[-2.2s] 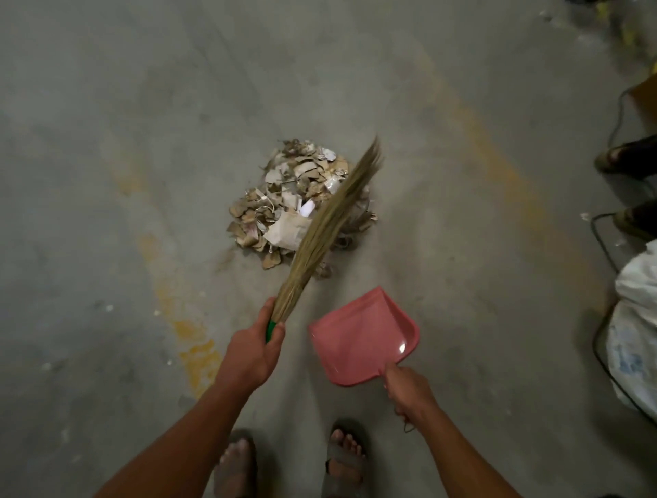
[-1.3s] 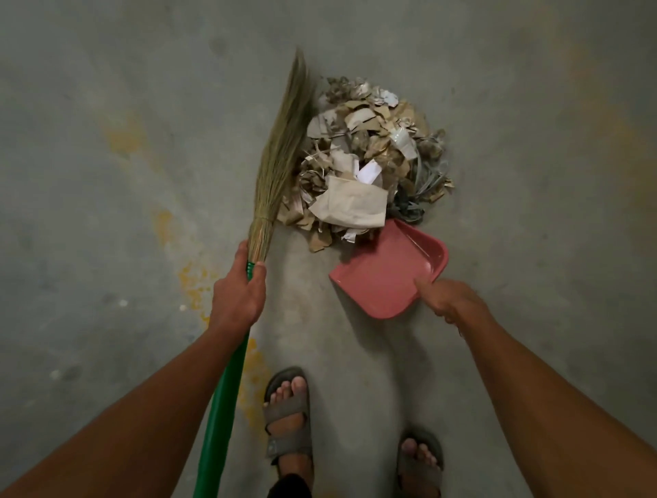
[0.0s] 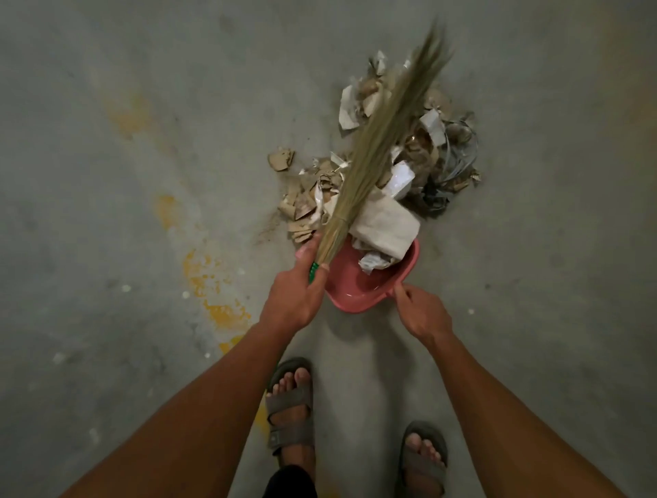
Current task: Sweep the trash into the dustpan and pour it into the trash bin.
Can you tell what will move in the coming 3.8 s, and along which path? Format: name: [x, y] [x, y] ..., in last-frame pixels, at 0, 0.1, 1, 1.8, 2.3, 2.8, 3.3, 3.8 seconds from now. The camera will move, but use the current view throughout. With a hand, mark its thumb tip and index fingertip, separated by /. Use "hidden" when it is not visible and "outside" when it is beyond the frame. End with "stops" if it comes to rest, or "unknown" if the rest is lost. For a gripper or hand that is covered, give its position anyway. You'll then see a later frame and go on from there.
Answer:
grass broom with green handle: [339, 226] [344, 242] [367, 264] [349, 245] [433, 268] [520, 321] outside outside
pink plastic dustpan: [368, 275] [369, 276] [398, 268] [426, 290] [511, 332] [621, 410] outside outside
left hand: [325, 263]/[317, 230] [326, 281]/[321, 248] [353, 296]/[344, 267] [342, 266]/[331, 233] [426, 288]/[414, 248] [519, 338]/[508, 300] outside outside
right hand: [397, 281]/[394, 298] [405, 284]/[402, 300] [425, 284]/[416, 307] [457, 332]/[449, 356] [536, 388]/[525, 409] [639, 478]/[619, 497] outside outside

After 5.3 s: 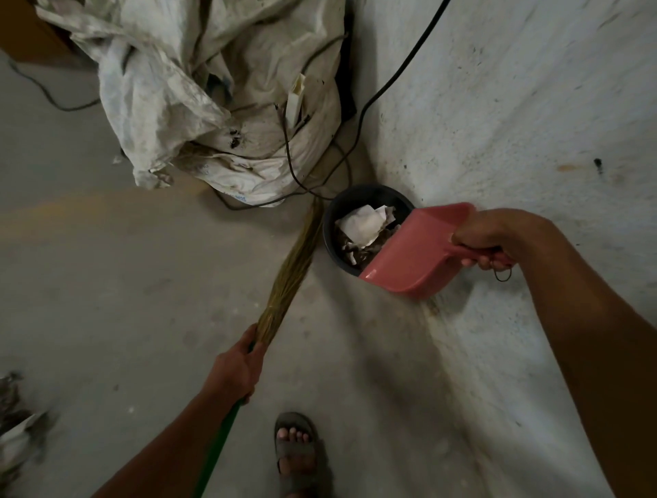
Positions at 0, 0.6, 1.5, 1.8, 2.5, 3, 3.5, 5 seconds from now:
grass broom with green handle: [269, 327] [279, 331] [180, 380] [86, 452] outside outside outside outside
pink plastic dustpan: [419, 249] [384, 216] [315, 250] [198, 309] [6, 496] outside outside outside
pile of paper and cardboard scraps: [14, 431] [14, 431] [14, 431] [14, 431] outside outside outside outside
left hand: [255, 341]/[252, 322] [270, 345]/[263, 328] [173, 404]/[163, 381] [79, 481]/[71, 455] outside outside outside outside
right hand: [459, 241]/[462, 257] [397, 243]/[404, 243] [320, 306]/[344, 307] [212, 351]/[233, 355] outside/[66, 497] outside outside [57, 492]/[73, 480]

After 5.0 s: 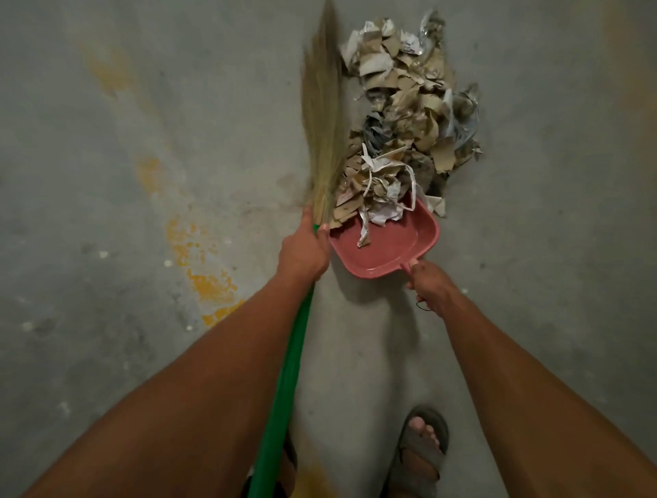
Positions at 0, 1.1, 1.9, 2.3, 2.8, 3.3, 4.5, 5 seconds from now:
grass broom with green handle: [321, 211] [391, 288] [343, 262] [353, 212] [372, 231] [361, 225] [342, 221] [371, 225]
pink plastic dustpan: [385, 236] [405, 260] [389, 237] [405, 239] [403, 226] [408, 242] [408, 225] [410, 224]
pile of paper and cardboard scraps: [400, 123] [461, 155] [444, 148] [453, 138] [456, 134] [463, 137] [459, 133] [463, 130]
left hand: [324, 222]/[305, 201] [385, 323]/[372, 289] [341, 295]/[325, 266] [357, 223]/[337, 198] [368, 259]/[355, 234] [363, 239]/[349, 213] [341, 242]/[326, 213] [357, 250]/[349, 223]
right hand: [412, 268]/[409, 269] [437, 287]/[425, 292] [422, 263]/[419, 273] [427, 264]/[422, 279] [430, 244]/[433, 260] [424, 266]/[424, 277] [427, 254]/[427, 268] [438, 253]/[440, 264]

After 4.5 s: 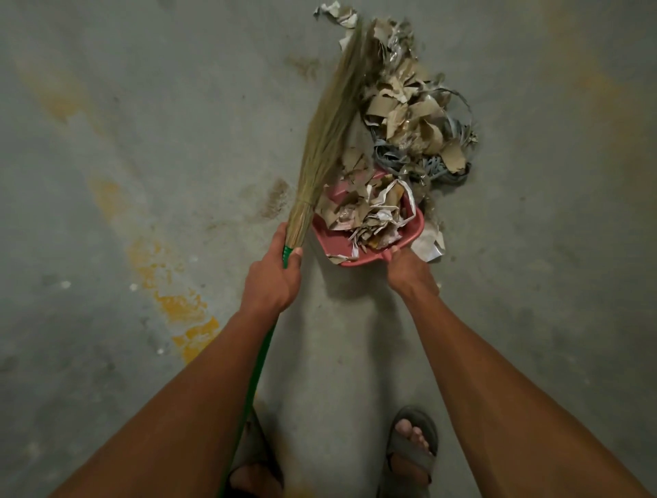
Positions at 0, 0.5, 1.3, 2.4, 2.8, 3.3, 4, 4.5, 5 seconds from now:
grass broom with green handle: [298, 226] [329, 227] [345, 245] [401, 233] [400, 272] [464, 268] [515, 317] [637, 424] outside
pink plastic dustpan: [370, 224] [372, 223] [428, 301] [437, 235] [437, 241] [501, 270] [602, 342] outside outside
pile of paper and cardboard scraps: [406, 128] [412, 126] [433, 125] [433, 125] [436, 118] [367, 112] stops
left hand: [297, 247]/[281, 219] [316, 253]/[308, 227] [340, 268]/[327, 236] [399, 248]/[388, 217] [393, 298]/[381, 268] [445, 299]/[443, 261] [509, 340]/[492, 294] [634, 454]/[606, 394] outside
right hand: [391, 252]/[393, 265] [402, 249]/[407, 260] [478, 351]/[463, 369] [450, 272]/[441, 276] [458, 282]/[441, 295] [523, 329]/[502, 345] [639, 434]/[602, 442] outside outside

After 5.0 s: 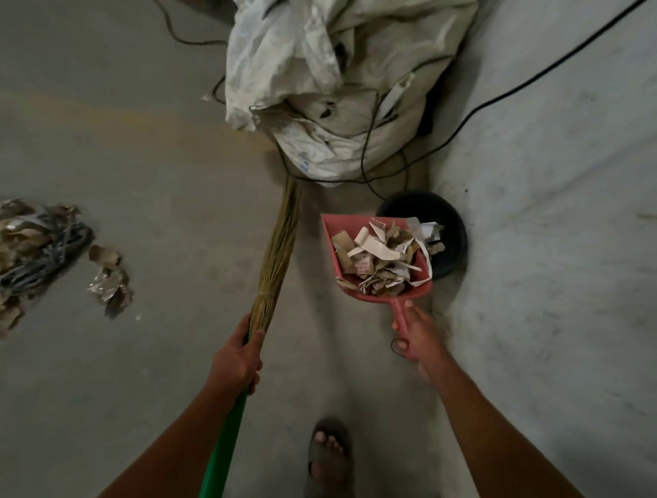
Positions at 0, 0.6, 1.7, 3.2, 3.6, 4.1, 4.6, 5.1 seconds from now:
grass broom with green handle: [262, 313] [303, 293] [305, 302] [312, 303] [312, 306] [272, 312] [147, 343] [18, 400]
pink plastic dustpan: [378, 259] [425, 256] [456, 272] [461, 204] [439, 218] [429, 217] [241, 252] [101, 307]
left hand: [258, 331]/[245, 312] [300, 308]/[285, 289] [302, 318]/[288, 298] [309, 318]/[295, 298] [311, 319]/[297, 299] [270, 325]/[257, 304] [144, 358]/[134, 337] [6, 428]/[8, 415]
right hand: [406, 302]/[394, 316] [464, 266]/[449, 275] [493, 274]/[490, 278] [464, 236]/[473, 235] [438, 252]/[445, 249] [416, 267]/[434, 271] [239, 294]/[254, 304] [101, 341]/[128, 344]

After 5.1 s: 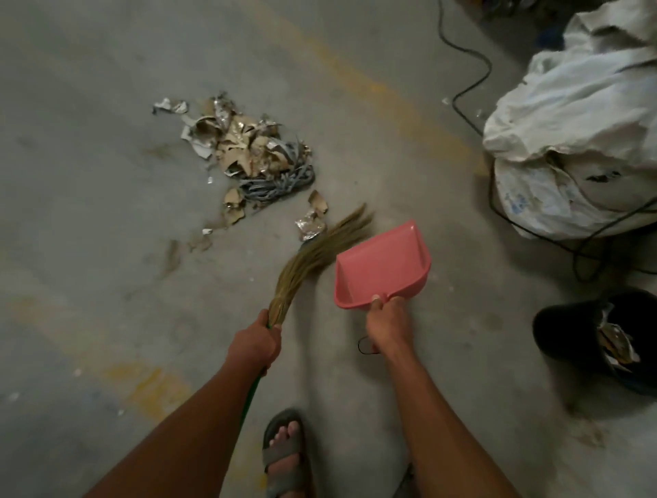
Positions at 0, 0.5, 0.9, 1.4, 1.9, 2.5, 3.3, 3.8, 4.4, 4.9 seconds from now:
grass broom with green handle: [281, 303] [254, 293] [241, 270] [230, 194] [219, 154] [239, 155] [236, 165] [265, 199] [344, 293] [464, 348]
pink plastic dustpan: [382, 267] [338, 271] [340, 256] [340, 216] [301, 199] [289, 185] [307, 199] [368, 207] [447, 298] [580, 375]
pile of paper and cardboard scraps: [248, 156] [244, 155] [236, 145] [256, 140] [256, 140] [248, 132] [288, 172] [351, 185] [432, 260] [561, 334]
left hand: [276, 322]/[265, 308] [244, 325]/[233, 303] [234, 308]/[220, 284] [235, 204]/[210, 197] [221, 156]/[207, 148] [240, 165]/[231, 157] [237, 173]/[224, 161] [269, 211]/[251, 197] [346, 310]/[327, 284] [466, 365]/[446, 337]
right hand: [377, 296]/[384, 308] [339, 300]/[351, 310] [345, 283]/[354, 294] [350, 235]/[349, 249] [316, 213]/[312, 225] [297, 198]/[299, 212] [324, 221]/[320, 229] [392, 239]/[383, 244] [466, 345]/[454, 348] [592, 428]/[577, 427]

